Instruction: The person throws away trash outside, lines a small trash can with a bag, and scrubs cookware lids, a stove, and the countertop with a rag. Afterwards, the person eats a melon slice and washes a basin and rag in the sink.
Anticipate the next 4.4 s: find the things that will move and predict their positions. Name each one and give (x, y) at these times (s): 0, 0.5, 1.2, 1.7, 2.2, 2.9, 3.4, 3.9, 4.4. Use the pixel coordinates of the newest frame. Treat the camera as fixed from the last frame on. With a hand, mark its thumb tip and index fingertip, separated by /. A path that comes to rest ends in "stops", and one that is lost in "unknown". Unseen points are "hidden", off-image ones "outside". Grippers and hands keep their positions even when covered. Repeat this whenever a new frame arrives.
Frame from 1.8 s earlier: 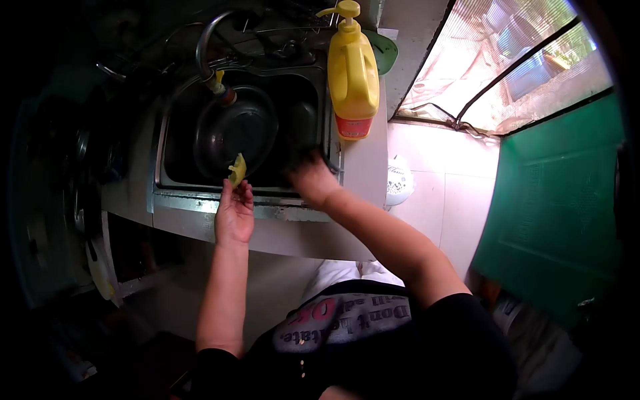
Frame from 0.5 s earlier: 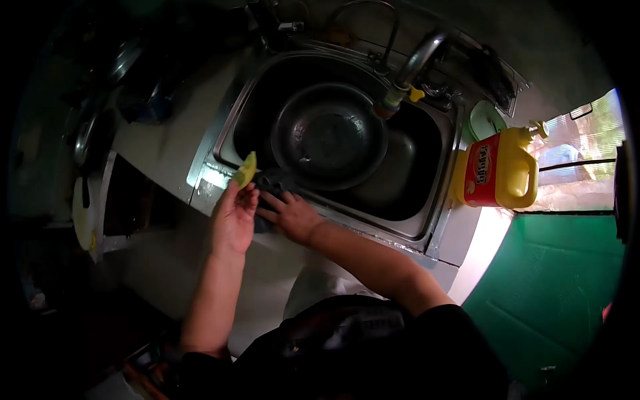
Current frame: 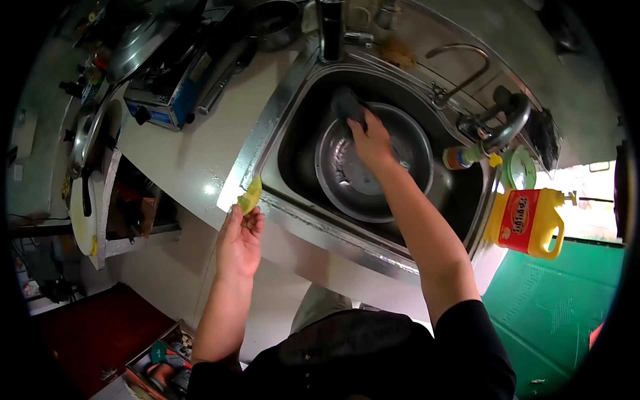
green melon slice: (250, 195) (228, 201) (326, 258) (270, 360) (400, 397) (488, 393) (488, 331) (481, 327) (475, 305)
dark gray rag: (347, 106) (258, 162) (412, 209) (305, 71) (270, 172) (379, 171) stops
left hand: (230, 206)/(242, 200) (211, 213)/(224, 209) (291, 261)/(315, 249) (228, 380)/(281, 329) outside/(291, 388) outside/(489, 377) (484, 340)/(498, 320) unknown
right hand: (351, 120)/(359, 108) (279, 181)/(264, 173) (429, 217)/(427, 207) (306, 75)/(307, 63) (268, 192)/(257, 183) (426, 235)/(427, 214) (496, 320)/(491, 317) (489, 323)/(486, 320) (486, 298)/(478, 296)

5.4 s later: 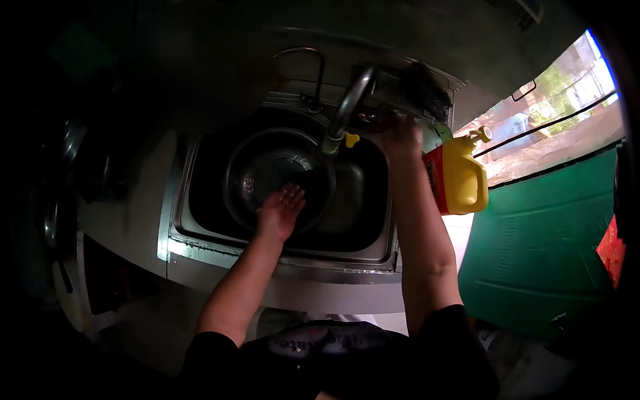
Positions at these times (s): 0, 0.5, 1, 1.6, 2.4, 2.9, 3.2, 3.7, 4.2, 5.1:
dark gray rag: (288, 188) (288, 188) (288, 188) (302, 196) (316, 180) (289, 196) (265, 191) stops
small dark scouring cloth: hidden hidden hidden hidden hidden hidden (301, 164) (311, 183) (337, 195) (375, 179)
left hand: (279, 190)/(291, 185) (293, 149)/(305, 144) (298, 157)/(305, 155) (293, 165)/(292, 165) (299, 173)/(296, 161) (307, 161)/(310, 155) (291, 161)/(295, 164) (301, 172)/(310, 171) (329, 184)/(334, 175) (377, 165)/(372, 161)
right hand: (409, 114)/(398, 108) (311, 146)/(303, 144) (316, 153)/(318, 147) (305, 181)/(307, 175) (314, 148)/(313, 148) (315, 165)/(315, 155) (310, 160)/(312, 153) (322, 167)/(317, 165) (454, 133)/(455, 120) (475, 103)/(468, 104)

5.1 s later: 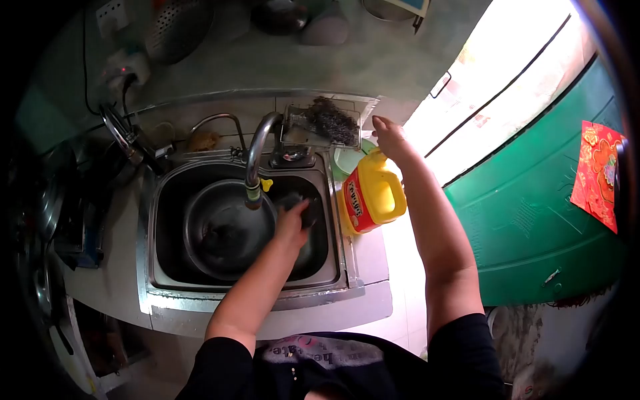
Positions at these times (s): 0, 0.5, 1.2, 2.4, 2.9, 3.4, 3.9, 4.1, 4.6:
small dark scouring cloth: (303, 211) (293, 211) (347, 173) (251, 241) hidden hidden hidden (221, 234) hidden
left hand: (301, 198)/(298, 196) (273, 197)/(289, 198) (324, 163)/(345, 157) (226, 237)/(238, 231) (206, 238)/(221, 227) (205, 233)/(216, 224) (205, 233)/(216, 224) (210, 232)/(224, 228) (222, 231)/(223, 229)
right hand: (376, 118)/(374, 121) (369, 120)/(370, 120) (373, 119)/(379, 110) (269, 226)/(271, 216) (218, 237)/(211, 228) (206, 237)/(201, 224) (207, 234)/(204, 228) (213, 230)/(210, 227) (228, 235)/(226, 226)

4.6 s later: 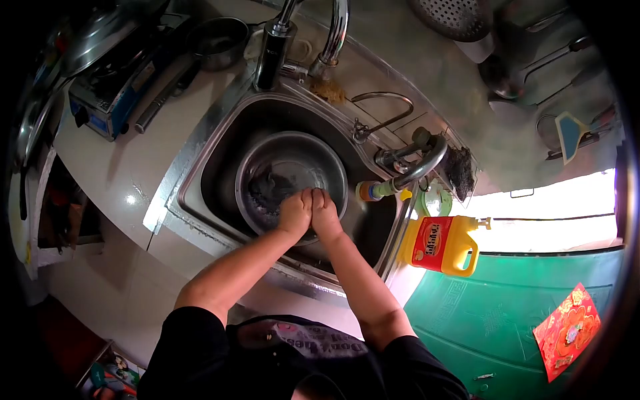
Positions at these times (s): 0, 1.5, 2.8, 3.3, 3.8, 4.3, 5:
small dark scouring cloth: hidden (331, 196) (328, 191) (334, 190) (340, 190) (339, 187) (338, 184)
left hand: (312, 197)/(310, 194) (319, 173)/(329, 178) (320, 181)/(316, 178) (322, 182)/(329, 190) (345, 182)/(337, 187) (342, 206)/(340, 203) (338, 193)/(333, 180)
right hand: (308, 202)/(310, 192) (349, 183)/(348, 182) (341, 187)/(343, 184) (333, 190)/(329, 187) (350, 179)/(343, 174) (337, 200)/(335, 188) (346, 188)/(345, 184)

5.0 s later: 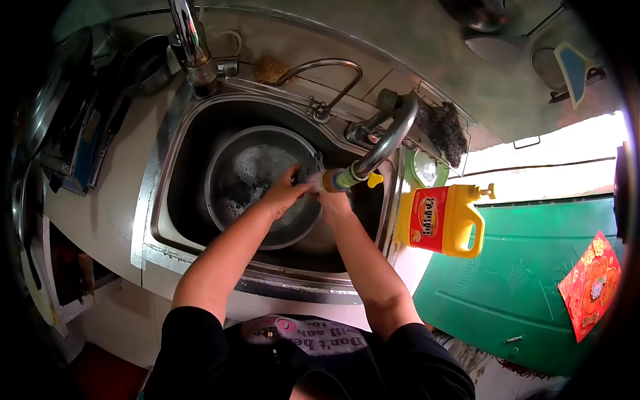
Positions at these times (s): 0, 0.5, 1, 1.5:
small dark scouring cloth: (307, 174) (301, 190) (248, 257) (352, 256)
left hand: (308, 185)/(302, 171) (291, 178)/(297, 179) (206, 189)/(212, 186) (231, 272)/(215, 243)
right hand: (316, 177)/(315, 172) (303, 190)/(306, 179) (262, 271)/(255, 255) (362, 265)/(359, 255)

